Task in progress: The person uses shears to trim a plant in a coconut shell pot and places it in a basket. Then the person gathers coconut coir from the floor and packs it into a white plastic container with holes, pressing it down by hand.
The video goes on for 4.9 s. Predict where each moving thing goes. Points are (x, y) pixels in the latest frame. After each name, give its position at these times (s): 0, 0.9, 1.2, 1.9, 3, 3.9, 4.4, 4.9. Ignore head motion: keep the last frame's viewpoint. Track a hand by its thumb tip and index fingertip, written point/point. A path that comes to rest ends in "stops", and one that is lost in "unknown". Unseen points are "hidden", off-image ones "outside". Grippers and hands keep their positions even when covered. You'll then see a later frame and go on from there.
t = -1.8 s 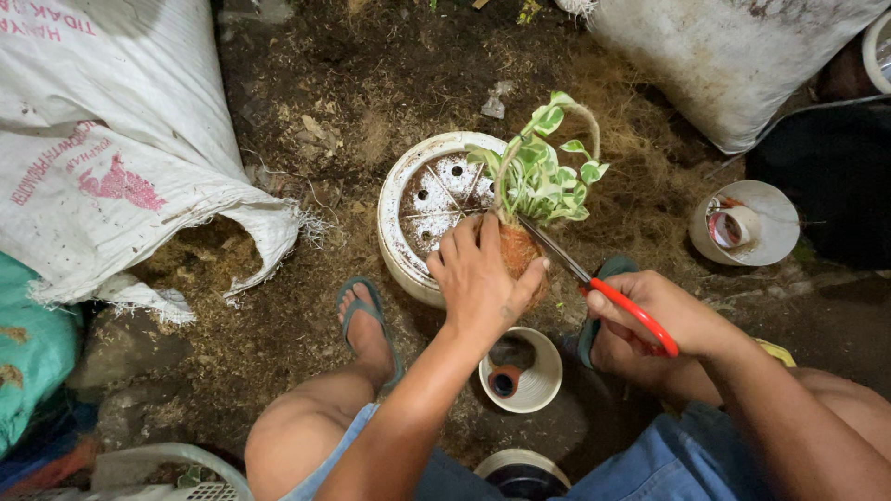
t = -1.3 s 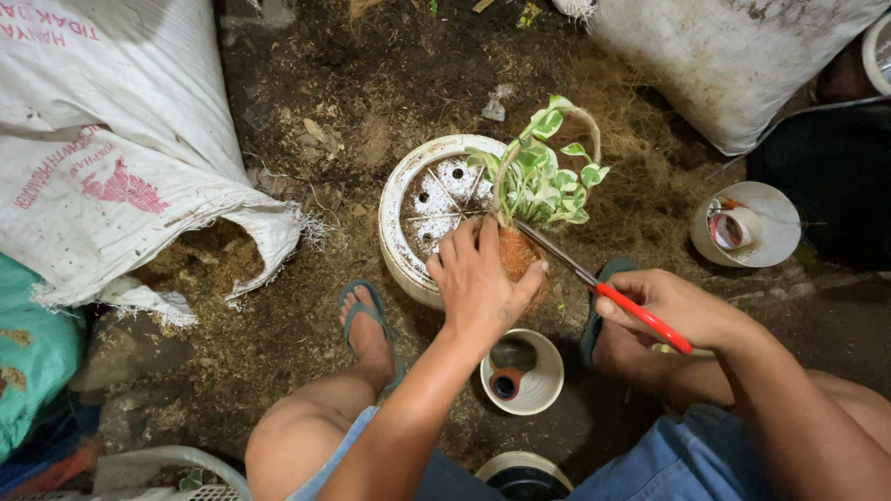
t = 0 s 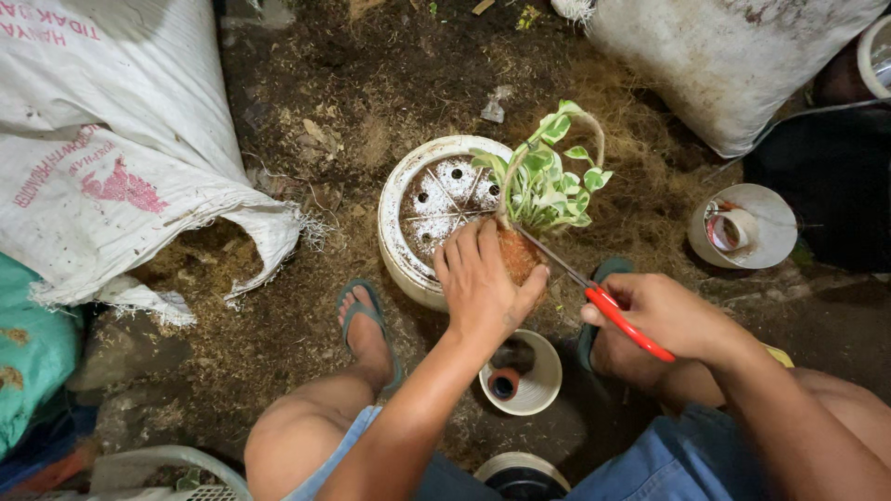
red-handled scissors: (593, 289) (590, 273) (566, 245) (589, 306) (582, 299) (577, 299) (584, 291) (548, 228)
variegated plant in round coconut-fibre pot: (521, 227) (492, 255) (495, 237) (492, 227) (506, 227) (507, 224) (505, 223) (453, 247)
left hand: (544, 271)/(488, 221) (516, 270)/(468, 227) (510, 254)/(467, 222) (505, 250)/(491, 209) (517, 252)/(496, 208) (522, 256)/(481, 208) (520, 259)/(477, 209) (474, 275)/(432, 235)
right hand: (585, 316)/(603, 315) (559, 274)/(552, 278) (533, 247)/(534, 258) (574, 327)/(599, 317) (568, 330)/(611, 301) (567, 317)/(597, 305) (567, 320)/(611, 303) (546, 246)/(574, 232)

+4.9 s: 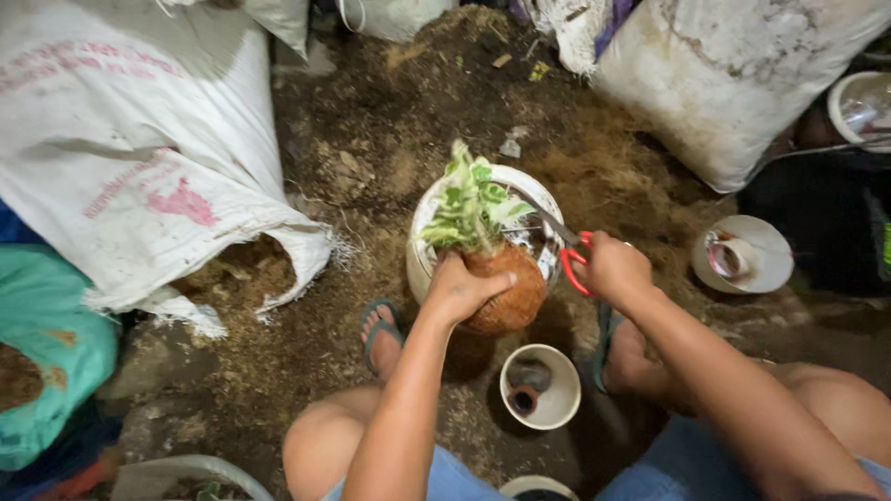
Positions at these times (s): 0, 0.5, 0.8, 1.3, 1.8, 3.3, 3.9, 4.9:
red-handled scissors: (572, 242) (531, 224) stops
variegated plant in round coconut-fibre pot: (490, 255) (479, 258) (564, 226) (616, 359) (531, 493) outside outside outside
left hand: (512, 278)/(469, 246) (492, 273)/(471, 250) (461, 259)/(465, 229) (512, 450)/(450, 370) (394, 486)/(439, 411) outside outside outside
right hand: (571, 259)/(595, 247) (514, 247)/(506, 240) (587, 225)/(548, 223) (626, 272)/(555, 267) (567, 330)/(533, 325) outside outside (354, 487)/(351, 467)

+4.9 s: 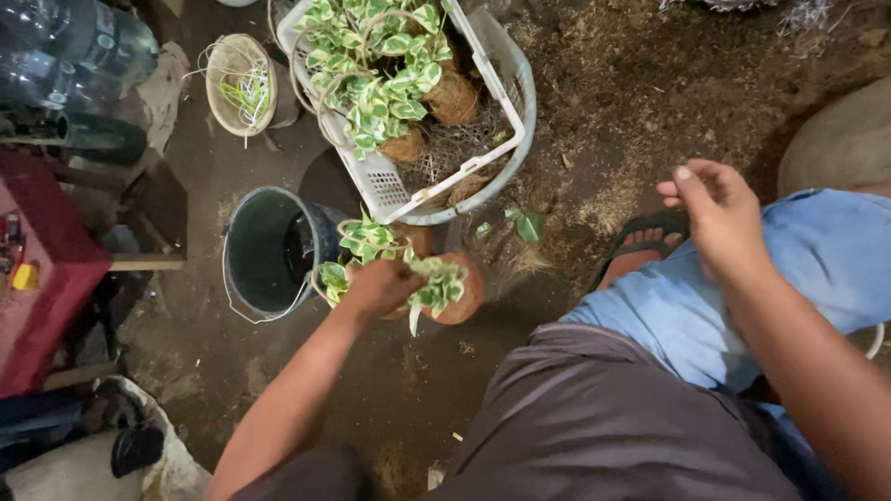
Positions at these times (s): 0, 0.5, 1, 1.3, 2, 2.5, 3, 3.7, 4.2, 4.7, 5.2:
variegated plant in round coconut-fibre pot: (443, 285) (429, 288) (442, 246) (451, 248) (463, 223) (445, 221) (457, 222) hidden hidden hidden hidden
left hand: (424, 281)/(413, 285) (398, 285)/(389, 289) (398, 243)/(401, 246) (401, 237)/(402, 231) (417, 212)/(414, 218) (406, 202)/(398, 207) (535, 174)/(517, 148) outside outside outside outside
right hand: (685, 166)/(683, 158) (642, 201)/(651, 181) (646, 205)/(656, 188) (647, 202)/(657, 185) (641, 197)/(651, 179) (639, 199)/(645, 182) (743, 237)/(738, 218) outside outside outside outside

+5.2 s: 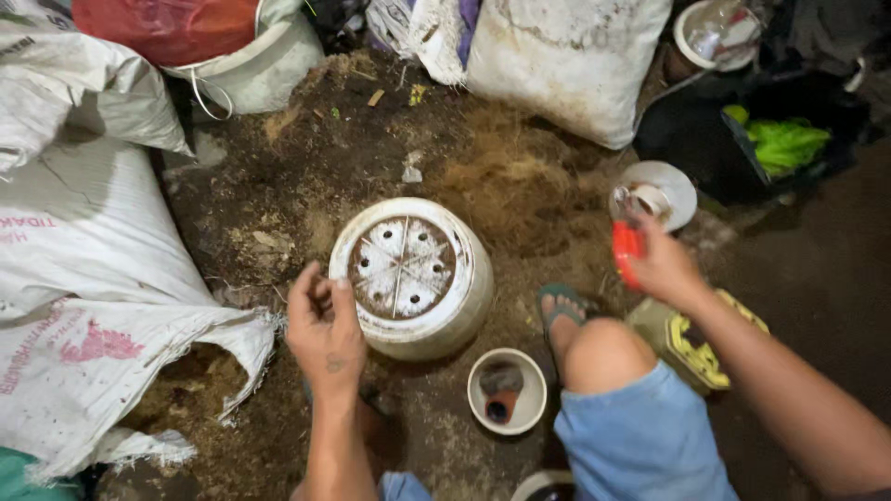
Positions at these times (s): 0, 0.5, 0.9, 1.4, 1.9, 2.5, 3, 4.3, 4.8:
red-handled scissors: (626, 239) (733, 347) (715, 337) hidden hidden hidden (642, 361) stops
bunch of brown coconut coir: (512, 177) (512, 177) (512, 177) (512, 177) (489, 174) (560, 135) (588, 66) (333, 209) (440, 217)
left hand: (340, 281)/(317, 263) (373, 286)/(350, 266) (387, 285)/(365, 261) (366, 289)/(341, 270) (385, 277)/(360, 260) (401, 270)/(378, 254) (399, 273)/(366, 250) (346, 272)/(334, 241) (400, 298)/(380, 257)
right hand: (619, 257)/(632, 216) (723, 346)/(752, 334) (711, 347)/(734, 334) (495, 220)/(499, 198) (493, 201)/(494, 181) (602, 104)/(573, 95) (617, 32)/(577, 32) (413, 194)/(398, 200) (437, 209)/(416, 216)

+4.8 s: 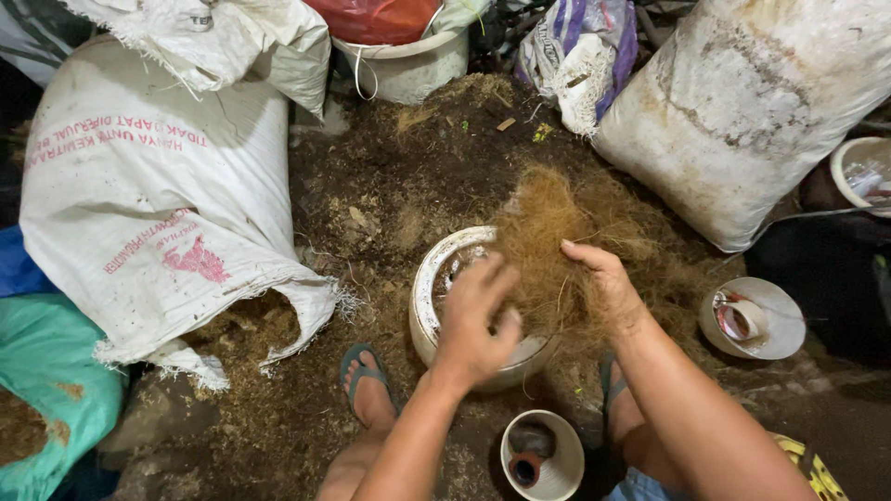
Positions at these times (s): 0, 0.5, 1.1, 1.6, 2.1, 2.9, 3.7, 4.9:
bunch of brown coconut coir: (550, 253) (505, 315) (539, 304) (574, 277) (505, 291) (500, 302) (474, 248) (487, 290)
left hand: (514, 313)/(507, 268) (421, 256)/(421, 253) (505, 325)/(480, 269) (435, 281)/(432, 265) (453, 275)/(450, 269) (482, 306)/(480, 281) (449, 272)/(446, 258) (452, 290)/(464, 284)
right hand: (575, 247)/(545, 245) (543, 285)/(532, 289) (564, 266)/(545, 272) (627, 240)/(604, 238) (548, 260)/(532, 268) (533, 257)/(528, 261) (542, 256)/(535, 271) (537, 278)/(532, 249)

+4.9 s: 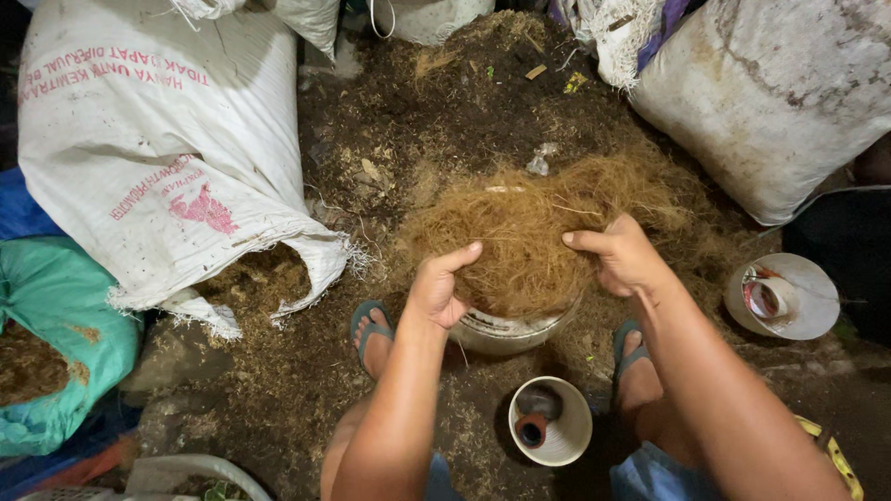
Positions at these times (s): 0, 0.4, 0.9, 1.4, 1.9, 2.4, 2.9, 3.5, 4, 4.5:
left hand: (475, 246)/(487, 239) (474, 286)/(462, 284) (501, 277)/(498, 281) (480, 268)/(485, 264) (488, 270)/(483, 261) (501, 272)/(500, 261) (502, 275)/(507, 262) (513, 268)/(513, 270) (515, 268)/(510, 249) (467, 272)/(454, 258)
right hand: (568, 236)/(563, 205) (570, 267)/(577, 250) (563, 235)/(566, 241) (566, 248)/(567, 236) (577, 243)/(568, 252) (552, 253)/(572, 237) (542, 255)/(553, 239) (540, 257)/(535, 248) (565, 238)/(575, 222) (548, 279)/(553, 262)

